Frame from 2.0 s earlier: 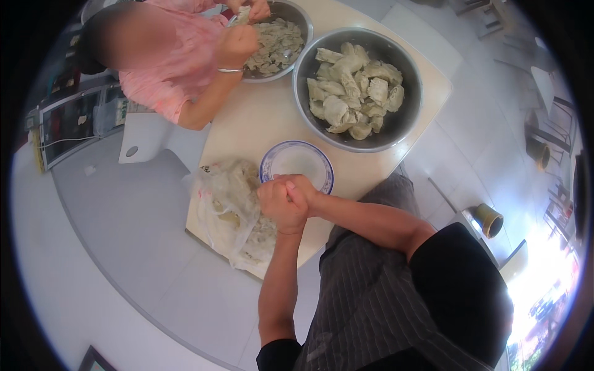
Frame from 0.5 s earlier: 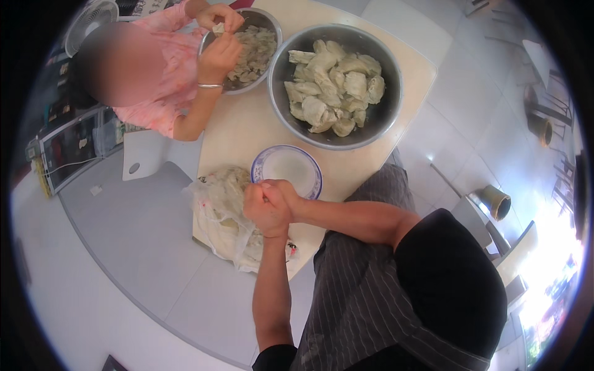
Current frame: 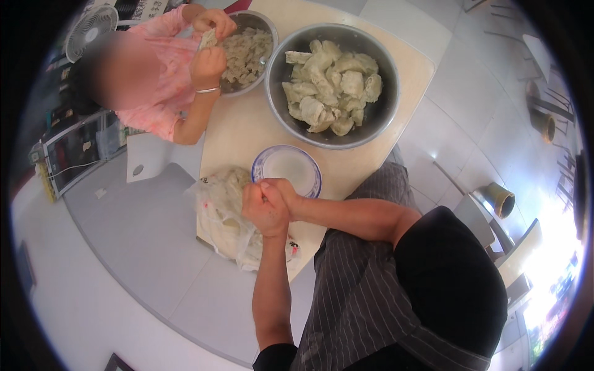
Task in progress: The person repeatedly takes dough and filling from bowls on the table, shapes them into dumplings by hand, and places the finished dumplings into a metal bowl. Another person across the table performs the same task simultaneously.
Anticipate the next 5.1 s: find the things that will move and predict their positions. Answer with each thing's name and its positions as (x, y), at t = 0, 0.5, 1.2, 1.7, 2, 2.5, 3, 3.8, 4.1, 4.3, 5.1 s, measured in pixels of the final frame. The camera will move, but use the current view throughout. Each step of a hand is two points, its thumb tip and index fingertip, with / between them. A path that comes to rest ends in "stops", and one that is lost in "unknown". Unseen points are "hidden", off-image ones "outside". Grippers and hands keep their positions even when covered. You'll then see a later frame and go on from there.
clear plastic bag with red print: (223, 199) (223, 199) (223, 199) (223, 199) (223, 199) (239, 187) (240, 178) (243, 167) (246, 173) (246, 178) (226, 200)
left hand: (265, 183)/(266, 194) (267, 185)/(268, 194) (269, 192)/(271, 201) (302, 115)/(302, 113) (305, 138)/(303, 129) (244, 209)/(237, 204) (230, 180)/(211, 173) (223, 168)/(214, 157) (230, 172)/(220, 156) (229, 176)/(222, 164) (227, 244)/(216, 238)
right hand: (259, 187)/(255, 194) (260, 185)/(255, 191) (265, 186)/(260, 192) (319, 91)/(306, 93) (355, 50)/(347, 43) (335, 131)/(322, 122) (341, 127)/(321, 118) (342, 130)/(322, 120) (343, 127)/(325, 118) (338, 129)/(321, 121) (278, 189)/(265, 179)

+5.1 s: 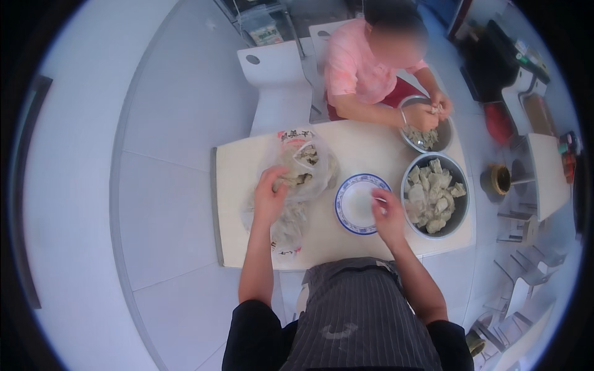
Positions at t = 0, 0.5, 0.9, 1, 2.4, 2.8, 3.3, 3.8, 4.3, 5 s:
handful of pale dough pieces: (280, 184) (363, 200) (372, 220) (367, 219) hidden hidden hidden hidden hidden hidden
left hand: (285, 185)/(287, 170) (367, 216)/(374, 198) (380, 223)/(382, 212) (383, 223)/(379, 212) (373, 185)/(365, 193) (372, 184)/(363, 192) (379, 208)/(375, 204) (379, 192)/(369, 197) (380, 191)/(370, 196) (384, 189)/(371, 195)
right hand: (373, 202)/(374, 189) (366, 184)/(352, 178) (368, 193)/(355, 189) (365, 193)/(353, 190) (348, 194)/(343, 197) (343, 191)/(338, 192) (366, 182)/(353, 184) (357, 185)/(346, 187) (348, 187)/(341, 187) (344, 185)/(340, 185)

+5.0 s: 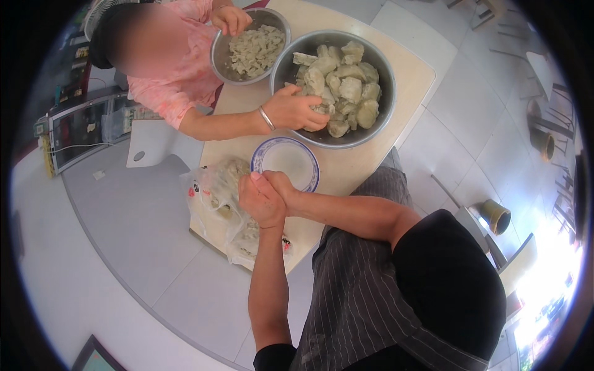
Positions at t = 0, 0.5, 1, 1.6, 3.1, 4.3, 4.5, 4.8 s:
clear plastic bag with red print: (217, 188) (217, 188) (217, 188) (217, 188) (222, 195) (232, 183) (231, 185) (234, 180)
left hand: (257, 174)/(262, 182) (260, 170)/(264, 178) (263, 166)/(265, 177) (261, 169)/(265, 178) (225, 205)/(221, 201) (239, 192)/(221, 174) (238, 186)/(219, 169) (239, 178)/(224, 164)
right hand: (258, 174)/(254, 180) (259, 173)/(251, 179) (258, 173)/(249, 179) (259, 176)/(251, 183) (337, 135)/(327, 123) (335, 127)/(321, 114) (337, 124)/(324, 111) (339, 126)/(328, 112)

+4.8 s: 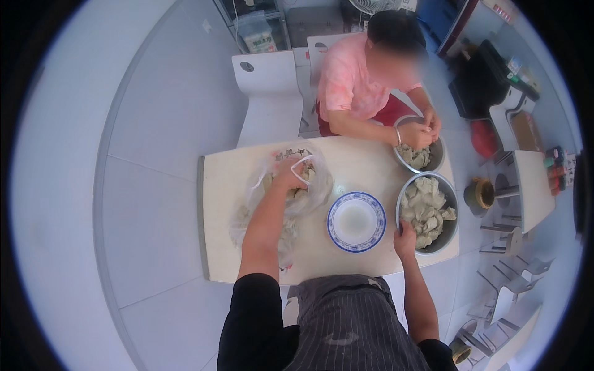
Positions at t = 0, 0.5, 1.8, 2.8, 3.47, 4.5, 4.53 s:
handful of pale dough pieces: hidden hidden (260, 185) (354, 222) (353, 234) (352, 222) (352, 222)
left hand: (301, 185)/(304, 164) (304, 183)/(311, 164) (274, 188)/(272, 176) (364, 222)/(362, 215) (370, 240)/(367, 237) (372, 214)/(366, 216) (372, 213)/(366, 216)
right hand: (397, 232)/(400, 220) (397, 233)/(399, 220) (365, 227)/(365, 217) (352, 205)/(342, 202) (358, 210)/(349, 215) (347, 212)/(343, 212) (349, 212)/(343, 212)

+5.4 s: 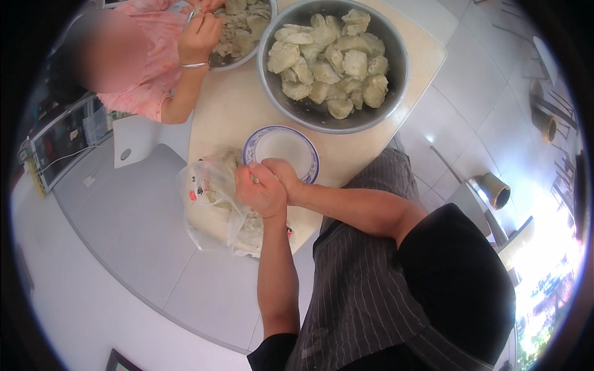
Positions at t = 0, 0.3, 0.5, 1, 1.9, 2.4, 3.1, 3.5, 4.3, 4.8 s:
handful of pale dough pieces: (256, 181) (268, 188) (271, 195) (282, 196) (269, 183) (259, 188) stops
left hand: (254, 164)/(258, 171) (272, 170)/(268, 176) (290, 190)/(282, 192) (304, 189)/(288, 191) (268, 168)/(268, 175) (259, 174)/(259, 182) (256, 175)/(257, 184) stops

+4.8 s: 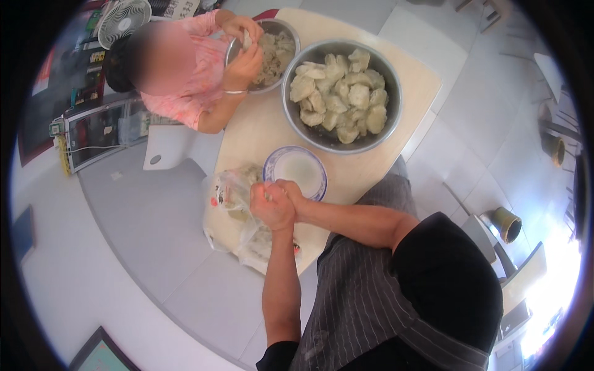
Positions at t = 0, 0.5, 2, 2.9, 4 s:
clear plastic bag with red print: (232, 197) (232, 197) (246, 196) (250, 190) (248, 189)
left hand: (268, 182)/(270, 190) (268, 184)/(270, 189) (243, 207)/(241, 204) (245, 194)/(234, 193) (241, 202)/(234, 200)
right hand: (272, 184)/(265, 191) (272, 184)/(266, 190) (380, 132)/(373, 123) (394, 125)/(386, 125) (397, 124)/(386, 119)

